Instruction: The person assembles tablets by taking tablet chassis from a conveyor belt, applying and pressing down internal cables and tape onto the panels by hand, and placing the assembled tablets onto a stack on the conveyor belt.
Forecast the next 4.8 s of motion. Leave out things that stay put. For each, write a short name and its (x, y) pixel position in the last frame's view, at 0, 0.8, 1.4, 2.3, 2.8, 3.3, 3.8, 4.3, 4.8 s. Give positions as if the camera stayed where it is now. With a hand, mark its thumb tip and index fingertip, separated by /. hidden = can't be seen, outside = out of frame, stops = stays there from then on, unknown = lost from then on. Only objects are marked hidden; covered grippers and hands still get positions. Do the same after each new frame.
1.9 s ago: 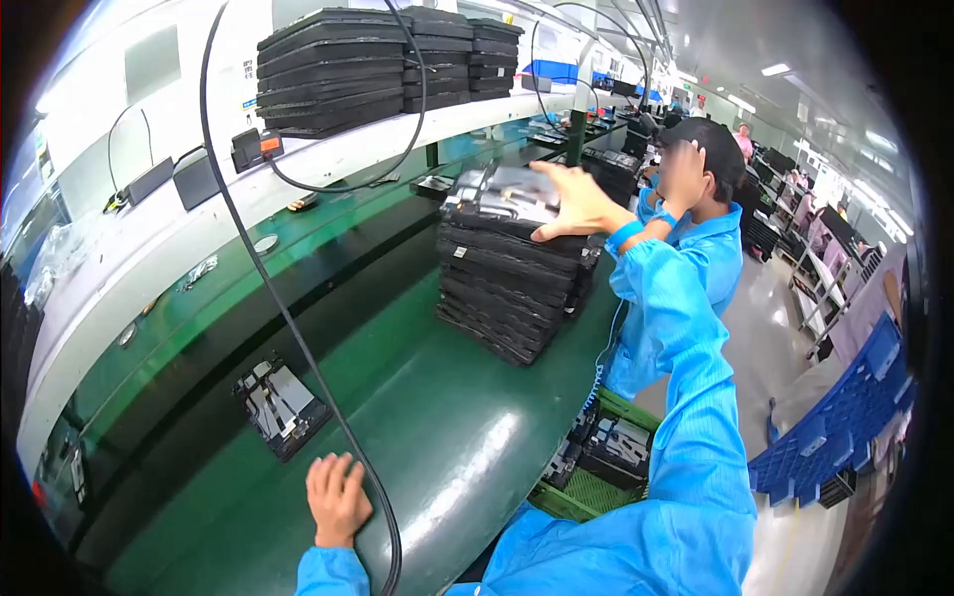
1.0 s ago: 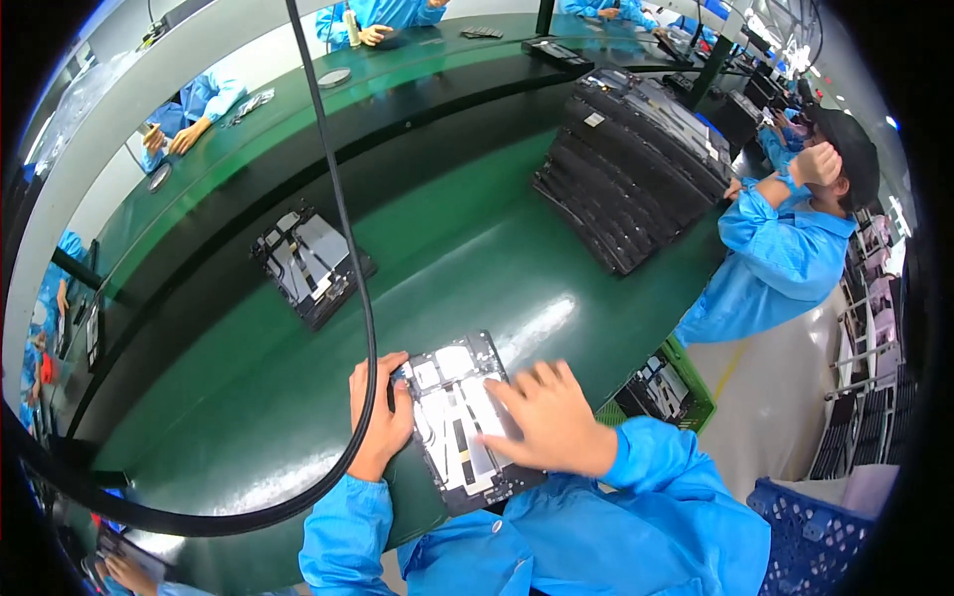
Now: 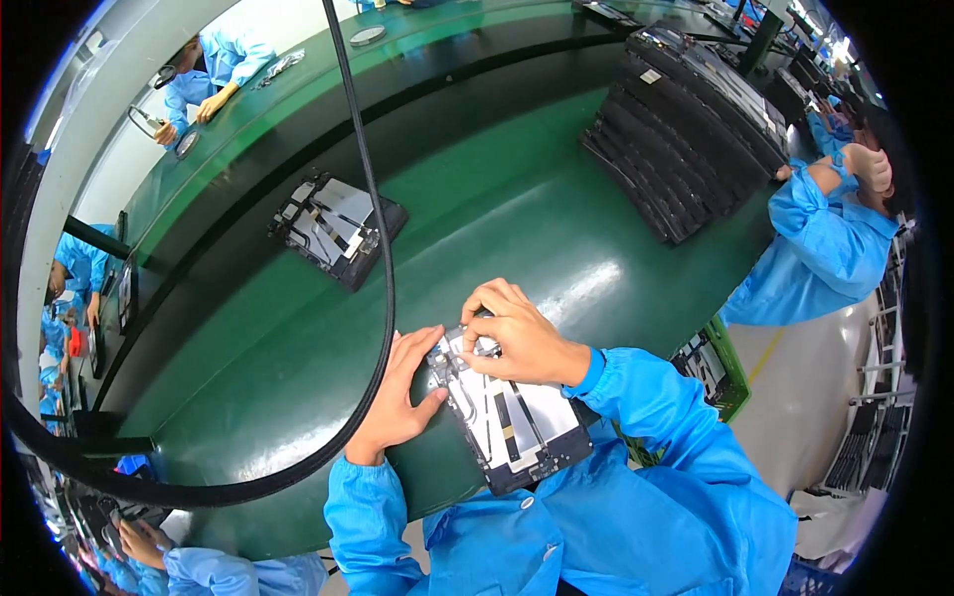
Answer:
left hand: (442, 398)/(443, 331) (440, 389)/(432, 331) (442, 394)/(443, 329) (441, 395)/(454, 332) (439, 386)/(441, 320) (438, 390)/(432, 318) (441, 389)/(431, 320) (454, 406)/(453, 382) (476, 385)/(459, 363)
right hand: (466, 359)/(475, 348) (485, 370)/(490, 361) (476, 366)/(486, 358) (488, 372)/(494, 365) (488, 375)/(494, 367) (483, 363)/(491, 354) (490, 371)/(496, 364) (500, 372)/(503, 353) (501, 353)/(509, 341)

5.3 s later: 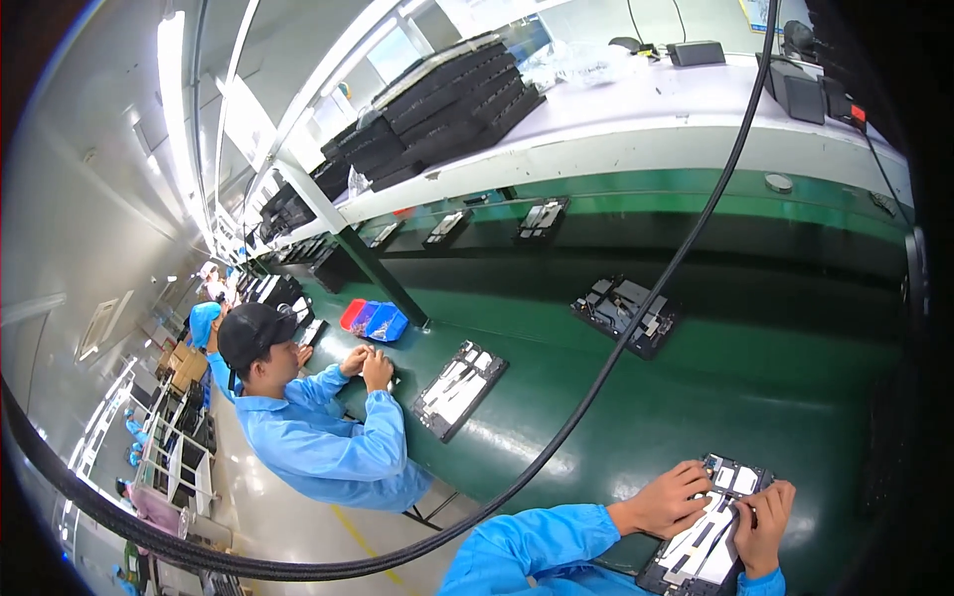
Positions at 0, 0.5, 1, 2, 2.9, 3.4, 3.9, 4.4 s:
left hand: (698, 513)/(708, 499) (700, 546)/(707, 532) (715, 550)/(731, 543) (720, 538)/(735, 518) (724, 533)/(738, 507) stops
right hand: (743, 506)/(746, 508) (751, 509)/(758, 512) (740, 493)/(746, 492) (749, 511)/(753, 514) (751, 496)/(754, 498) (741, 486)/(746, 482) (733, 488)/(738, 483) (741, 505)/(749, 451)

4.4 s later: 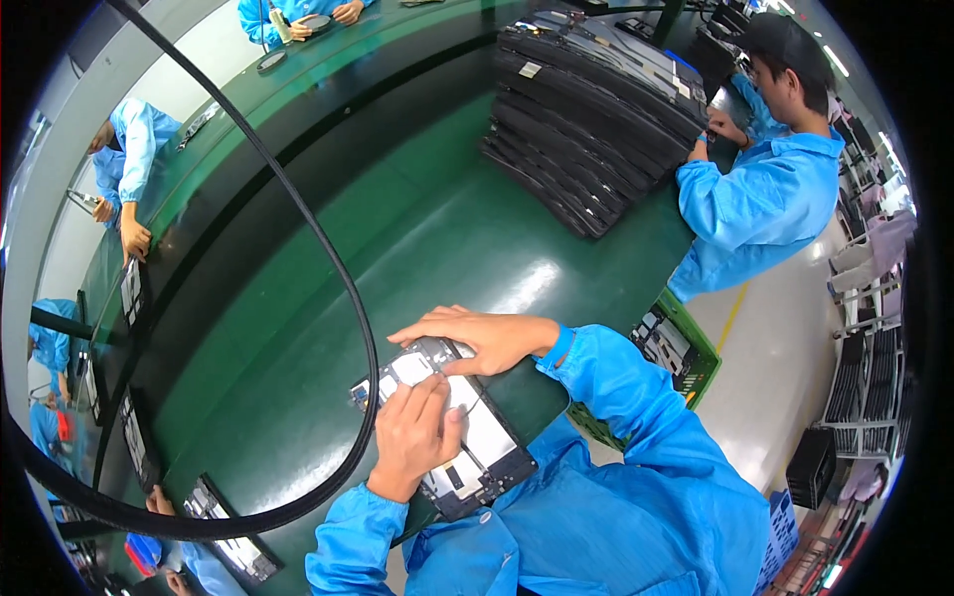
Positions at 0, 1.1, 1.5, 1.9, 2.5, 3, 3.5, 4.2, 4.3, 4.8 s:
left hand: (455, 406)/(445, 383) (391, 476)/(394, 462) (411, 490)/(413, 473) (418, 495)/(425, 477) (414, 480)/(416, 466) (406, 472)/(406, 456) (399, 479)/(404, 457) (395, 473)/(401, 451) stops
right hand: (448, 372)/(391, 338) (434, 433)/(406, 423) (423, 446)/(420, 433) (405, 434)/(396, 425) (417, 428)/(404, 425) (418, 426)/(404, 425) (399, 434)/(399, 428) (382, 429)/(382, 422) stops

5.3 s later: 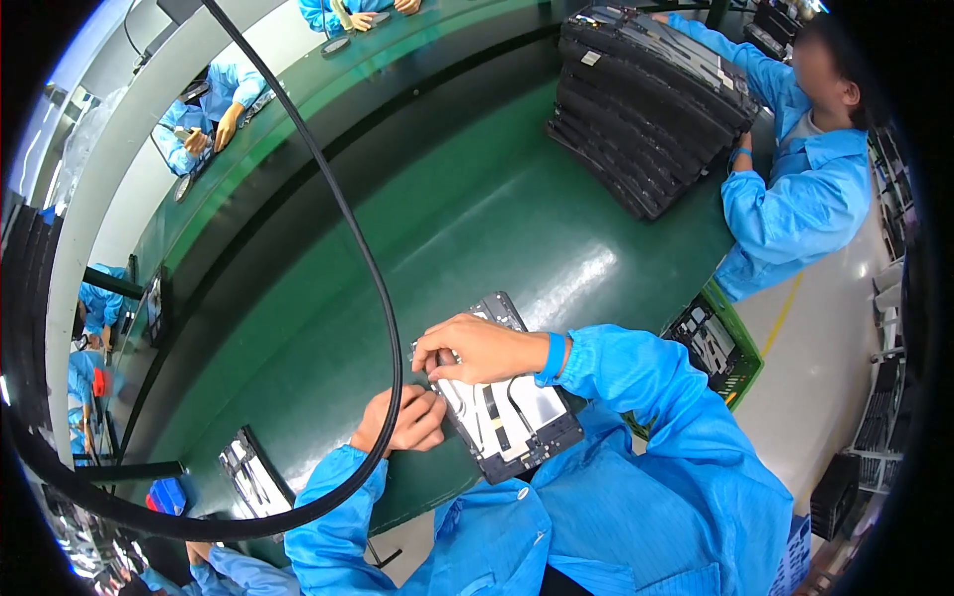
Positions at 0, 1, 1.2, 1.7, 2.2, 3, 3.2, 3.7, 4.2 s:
black tablet chassis with silver panels: (496, 387) (485, 392) (484, 393) (493, 390) (499, 391) (506, 375) (474, 332) (310, 244) (257, 274)
black tablet chassis with silver panels: (666, 55) (666, 55) (666, 55) (666, 55) (666, 55) (666, 55) (666, 55) (647, 52) (510, 233)
left hand: (433, 417)/(442, 399) (420, 402)/(432, 378) (422, 403)/(434, 379) (421, 398)/(432, 377) (422, 395)/(432, 377) (521, 464)/(529, 433) (487, 420)/(482, 381) (346, 293)/(332, 267) (391, 353)/(371, 324)
right hand: (434, 375)/(423, 368) (437, 362)/(414, 346) (436, 365)/(417, 346) (436, 363)/(418, 347) (425, 363)/(414, 351) (474, 271)/(463, 267) (562, 212)/(552, 197) (684, 105)/(681, 39) (587, 333)/(593, 173)

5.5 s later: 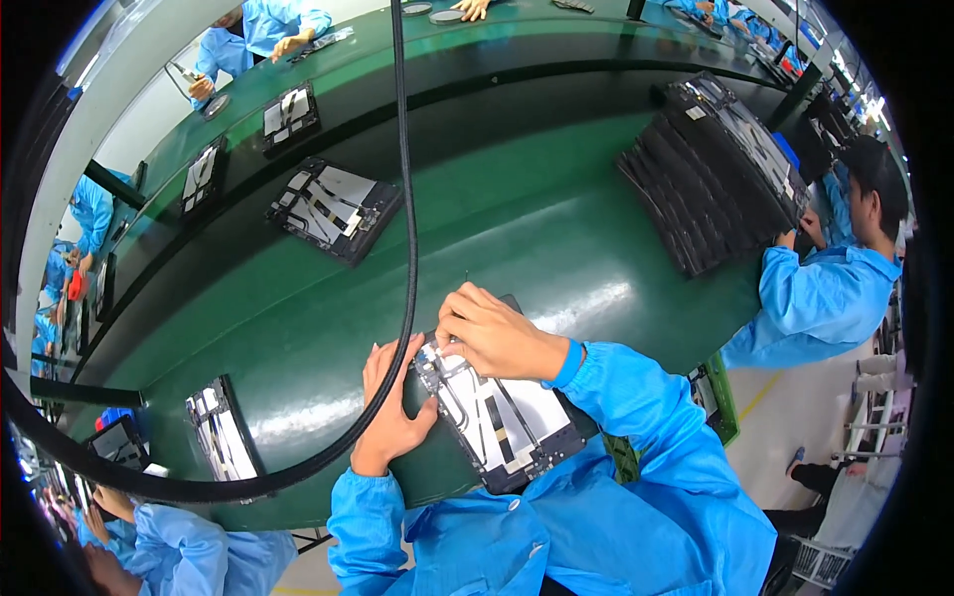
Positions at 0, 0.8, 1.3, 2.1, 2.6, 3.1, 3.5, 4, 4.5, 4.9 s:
left hand: (431, 403)/(423, 338) (429, 398)/(427, 338) (427, 411)/(436, 397) (429, 410)/(436, 391) (447, 405)/(457, 391) (489, 420)/(504, 400) (505, 397)/(510, 382) (507, 397)/(516, 373) (507, 400)/(517, 372) (516, 388)/(516, 372)
right hand: (447, 355)/(451, 344) (470, 368)/(471, 361) (469, 373)/(473, 365) (471, 376)/(475, 369) (492, 345)/(497, 337) (519, 342)/(524, 334) (527, 346)/(528, 338) (529, 347)/(526, 339) (529, 348)/(529, 340) (516, 342)/(520, 332)

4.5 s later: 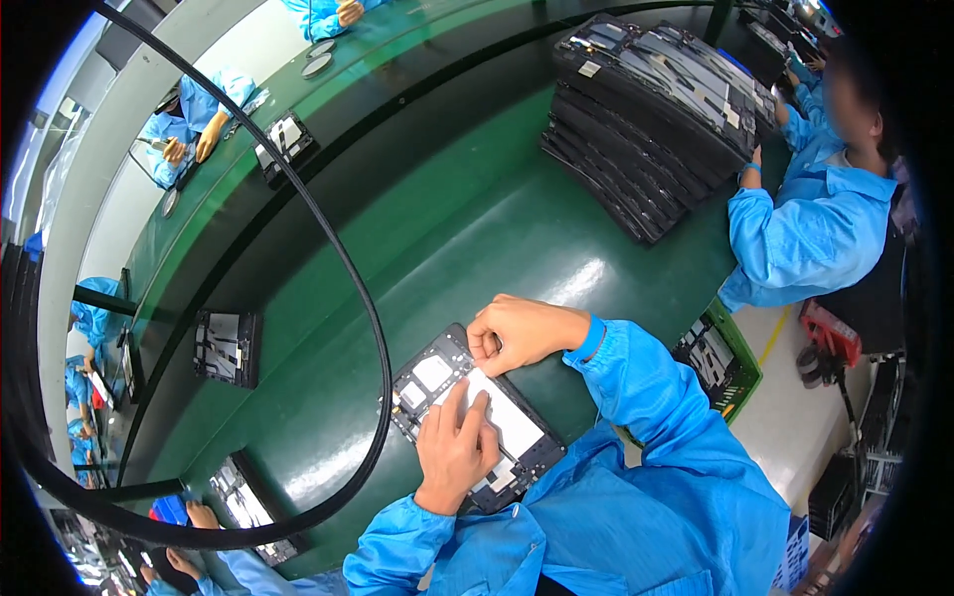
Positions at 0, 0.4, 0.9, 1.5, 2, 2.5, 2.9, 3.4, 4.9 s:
left hand: (481, 423)/(482, 395) (485, 410)/(480, 396) (471, 410)/(463, 409) (479, 411)/(465, 410) (479, 410)/(464, 413) (487, 413)/(466, 411) (440, 432)/(439, 422) (442, 490)/(444, 486) (465, 496)/(459, 476)
right hand: (488, 369)/(489, 360) (475, 366)/(478, 354) (446, 367)/(445, 361) (450, 366)/(425, 349) (472, 367)/(433, 343) (474, 367)/(445, 345) (466, 363)/(437, 346) (452, 448)/(442, 449) (439, 422)/(416, 412)

